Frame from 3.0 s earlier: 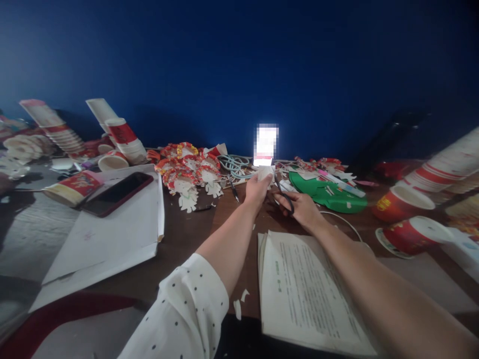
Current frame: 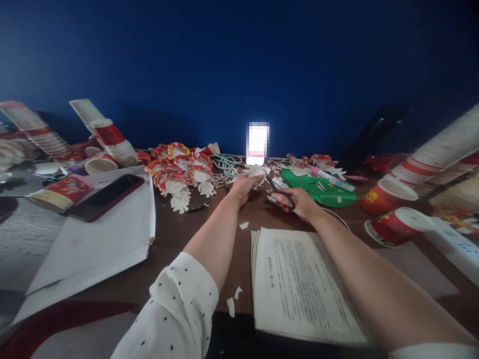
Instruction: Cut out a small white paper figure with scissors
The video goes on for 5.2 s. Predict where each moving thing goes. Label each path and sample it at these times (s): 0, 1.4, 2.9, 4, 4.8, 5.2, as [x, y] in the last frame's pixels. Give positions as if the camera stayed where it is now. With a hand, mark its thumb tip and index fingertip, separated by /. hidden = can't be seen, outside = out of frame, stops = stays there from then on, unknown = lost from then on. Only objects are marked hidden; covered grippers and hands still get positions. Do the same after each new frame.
small white paper piece: [259, 175] [260, 178] [261, 180] [263, 183] stops

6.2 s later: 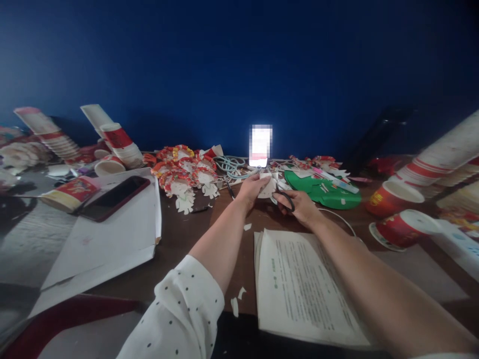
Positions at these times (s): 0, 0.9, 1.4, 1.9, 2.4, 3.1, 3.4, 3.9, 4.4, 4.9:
small white paper piece: [268, 185] [269, 186] [269, 187] [270, 187] [272, 186] [276, 186] [282, 175] [262, 168] stops
black-handled scissors: [280, 191] [281, 193] [281, 193] [281, 193] [291, 186] [295, 181] [299, 181] [280, 188] stops
left hand: [276, 175]/[270, 178] [275, 175]/[271, 178] [274, 176]/[270, 179] [274, 175]/[270, 178] [277, 179]/[272, 178] [281, 186]/[274, 179] [287, 178]/[279, 180] [268, 173]/[264, 177] stops
right hand: [270, 194]/[277, 204] [272, 193]/[279, 205] [271, 194]/[278, 203] [270, 195]/[278, 204] [280, 184]/[282, 190] [282, 190]/[283, 183] [283, 185]/[286, 180] [273, 189]/[271, 193] [268, 196]/[267, 197] [269, 195]/[270, 200]

